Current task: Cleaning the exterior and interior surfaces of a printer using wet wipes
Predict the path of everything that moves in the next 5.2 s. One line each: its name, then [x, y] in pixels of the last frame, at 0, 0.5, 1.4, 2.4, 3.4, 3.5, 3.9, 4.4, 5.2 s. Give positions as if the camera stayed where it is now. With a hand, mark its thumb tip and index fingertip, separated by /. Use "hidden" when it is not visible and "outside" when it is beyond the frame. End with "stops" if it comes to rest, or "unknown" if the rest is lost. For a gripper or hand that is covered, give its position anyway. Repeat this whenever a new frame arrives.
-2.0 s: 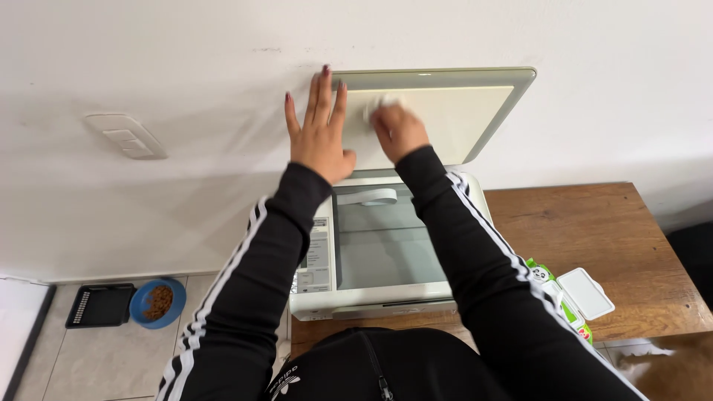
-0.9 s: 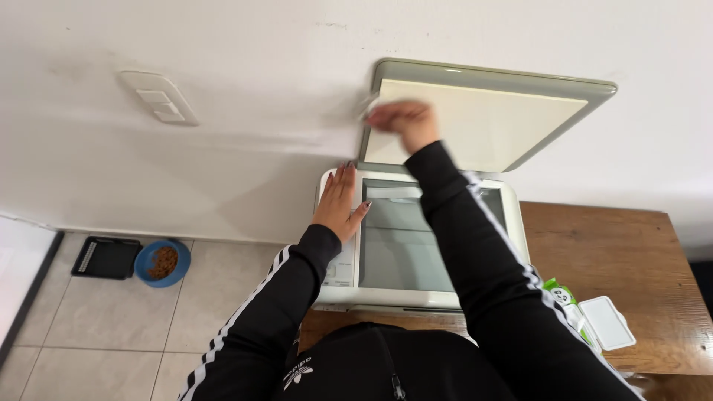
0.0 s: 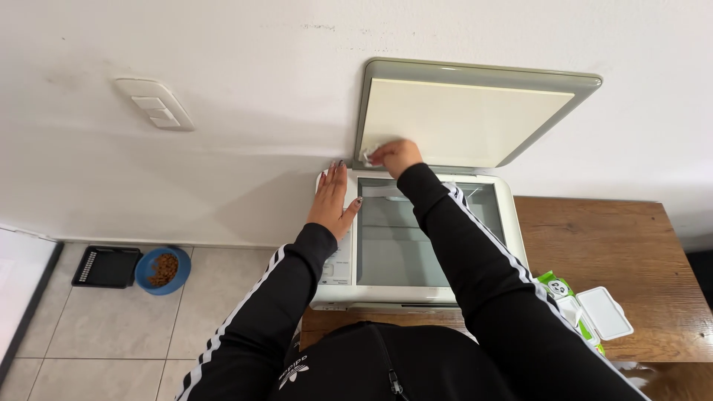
white wet wipe: [369, 156] [398, 117] [418, 147] [515, 81] [480, 163] [509, 133] [475, 171] [532, 131] [506, 148]
left hand: [361, 199]/[345, 165] [366, 204]/[352, 169] [376, 202]/[373, 166] [389, 194]/[386, 159] [383, 189]/[380, 152] [384, 187]/[381, 150] [397, 194]/[394, 158] [408, 197]/[403, 158] [404, 193]/[400, 155]
right hand: [385, 157]/[366, 155] [423, 134]/[406, 125] [436, 152]/[418, 143] [515, 119]/[506, 98] [484, 164]/[483, 155] [513, 143]/[515, 135] [491, 168]/[478, 166] [549, 133]/[532, 130] [532, 144]/[520, 147]

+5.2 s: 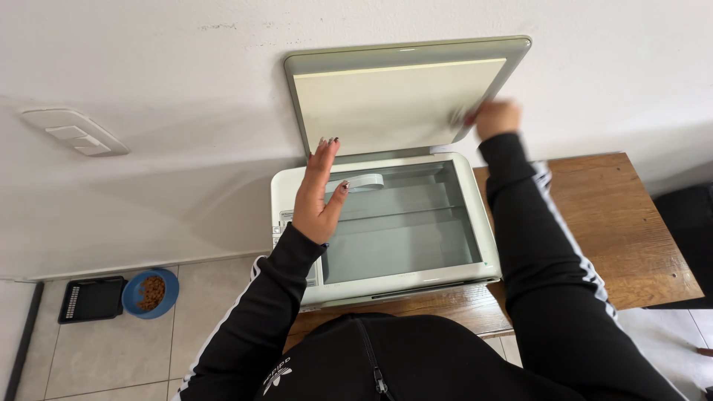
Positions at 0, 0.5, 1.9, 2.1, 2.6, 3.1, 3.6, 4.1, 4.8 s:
white wet wipe: [460, 118] [338, 159] [419, 153] [373, 159] [354, 161] [386, 156] [376, 155] [451, 157] [495, 265]
left hand: [346, 183]/[334, 144] [325, 178]/[313, 142] [322, 125]/[322, 73] [319, 126]/[322, 73] [316, 128]/[322, 74] [314, 131]/[323, 74] [311, 134]/[322, 75] [307, 137]/[321, 76] [314, 139]/[322, 81]
right hand: [485, 111]/[474, 115] [351, 161]/[340, 162] [425, 162]/[413, 153] [381, 168]/[369, 161] [362, 170]/[350, 163] [396, 174]/[379, 162] [375, 170]/[360, 163] [470, 177]/[444, 159] [495, 277]/[489, 263]

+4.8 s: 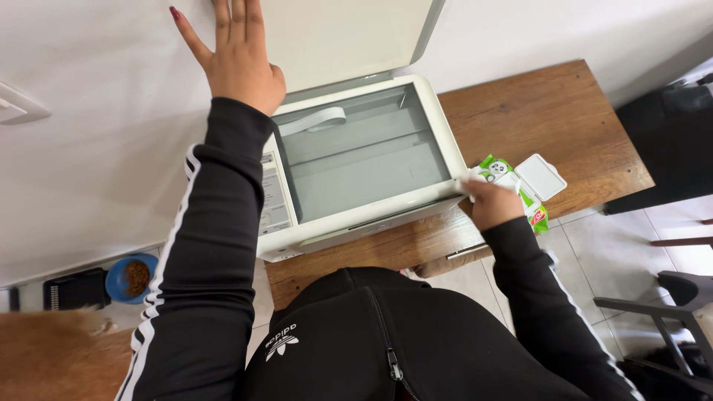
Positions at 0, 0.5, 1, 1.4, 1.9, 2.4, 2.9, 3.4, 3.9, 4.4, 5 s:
white wet wipe: [468, 182] [407, 89] [443, 188] [420, 114] [289, 116] [312, 216] [371, 198] [257, 256] [239, 142] [238, 198] [249, 282]
left hand: [257, 64]/outside [301, 85]/[300, 12] [312, 70]/outside [299, 99]/[263, 33] [282, 107]/[235, 46] [274, 152]/[244, 110] [259, 208]/[233, 173] [211, 266]/[186, 229] [176, 293]/[144, 263] [190, 285]/[159, 254] [227, 288]/[233, 267]
right hand: [468, 193]/[462, 181] [417, 116]/[398, 96] [468, 200]/[441, 185] [405, 134]/[414, 111] [280, 166]/[278, 120] [326, 243]/[307, 227] [366, 223]/[359, 206] [254, 289]/[248, 256] [214, 175]/[243, 132] [242, 228]/[225, 193] [260, 299]/[247, 265]

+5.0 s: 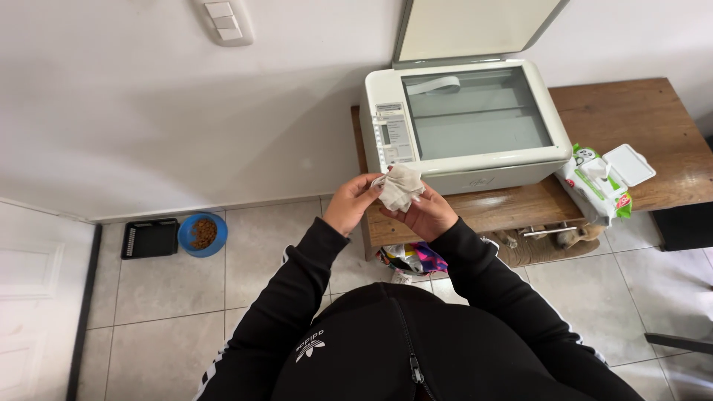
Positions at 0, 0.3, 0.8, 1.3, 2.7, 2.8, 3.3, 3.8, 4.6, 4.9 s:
white wet wipe: [400, 186] [395, 197] [362, 184] [367, 200] [367, 200] [373, 197] [361, 162] [374, 159] [389, 153] [371, 158]
left hand: [383, 186]/[385, 174] [362, 184]/[363, 181] [328, 172]/[333, 170] [346, 174]/[355, 177] [332, 178]/[329, 168] [356, 179]/[355, 169] [370, 211]/[348, 172] [365, 201]/[361, 178] [355, 189]/[352, 192] [348, 160]/[360, 155]
right hand: [412, 197]/[397, 174] [405, 183]/[397, 177] [398, 192]/[391, 189] [386, 191]/[385, 188] [410, 169]/[402, 174] [392, 163]/[382, 170] [396, 161]/[389, 154] [408, 156]/[395, 149] [429, 146]/[409, 136] [395, 156]/[382, 147]

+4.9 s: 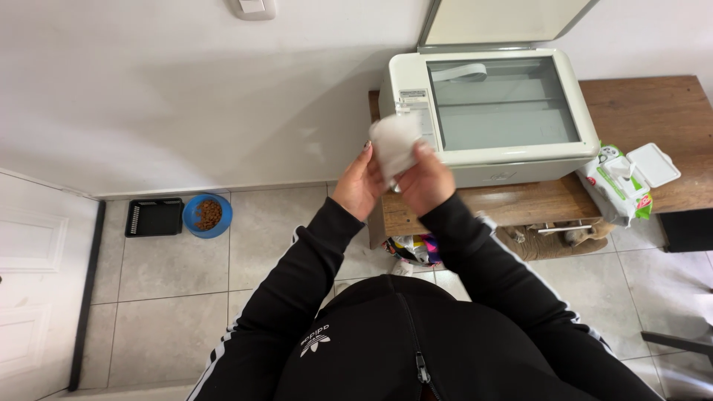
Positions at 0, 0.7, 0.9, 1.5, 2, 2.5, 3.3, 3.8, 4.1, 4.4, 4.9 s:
white wet wipe: [396, 143] [389, 138] [391, 133] [386, 119] [384, 133] [383, 54] [396, 67] [434, 64] [435, 94] [418, 59] [436, 71]
grey-green scanner lid: [501, 20] [501, 20] [501, 20] [501, 20] [501, 20] [519, 72] [504, 103] stops
left hand: [372, 144]/[382, 140] [413, 153]/[393, 134] [406, 146]/[393, 126] [404, 139]/[390, 114] [398, 143]/[389, 130] [382, 64]/[383, 52] [418, 92]/[408, 62] [445, 78]/[447, 60] [436, 106]/[444, 86] [444, 72]/[435, 52] [453, 98]/[445, 71]
right hand: [421, 142]/[406, 132] [452, 135]/[452, 117] [445, 148]/[446, 113] [437, 162]/[433, 124] [438, 161]/[454, 110] [509, 130]/[526, 112] [437, 127]/[445, 103] [439, 127]/[446, 105] [452, 122]/[457, 103] [450, 123]/[455, 101] [483, 115]/[493, 87]

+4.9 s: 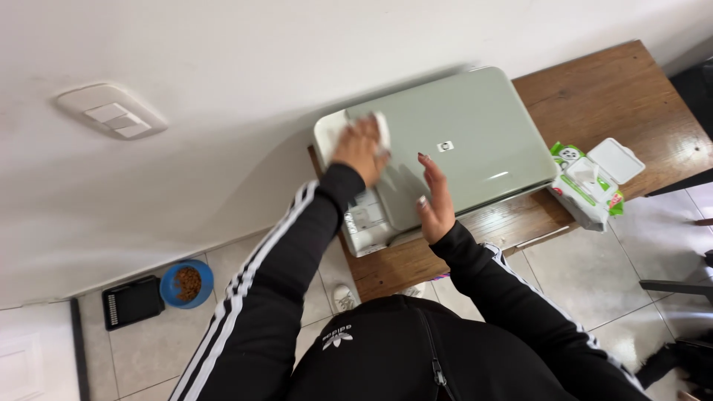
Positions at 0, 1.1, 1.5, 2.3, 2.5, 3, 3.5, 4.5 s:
white wet wipe: [368, 133] [433, 97] [477, 90] [524, 110] [452, 120] [546, 137] [408, 178] [393, 204]
left hand: [392, 159]/[378, 128] [477, 105]/[436, 85] [515, 103]/[483, 78] [570, 137]/[540, 104] [496, 136]/[459, 111] [591, 173]/[558, 133] [453, 197]/[417, 167] [431, 220]/[401, 190]
right hand: [422, 202]/[427, 161] [558, 166]/[539, 148] [557, 165]/[549, 143] [582, 148]/[550, 133] [582, 149]/[547, 135] [590, 147]/[552, 130] [591, 151]/[549, 136] [624, 124]/[574, 100]

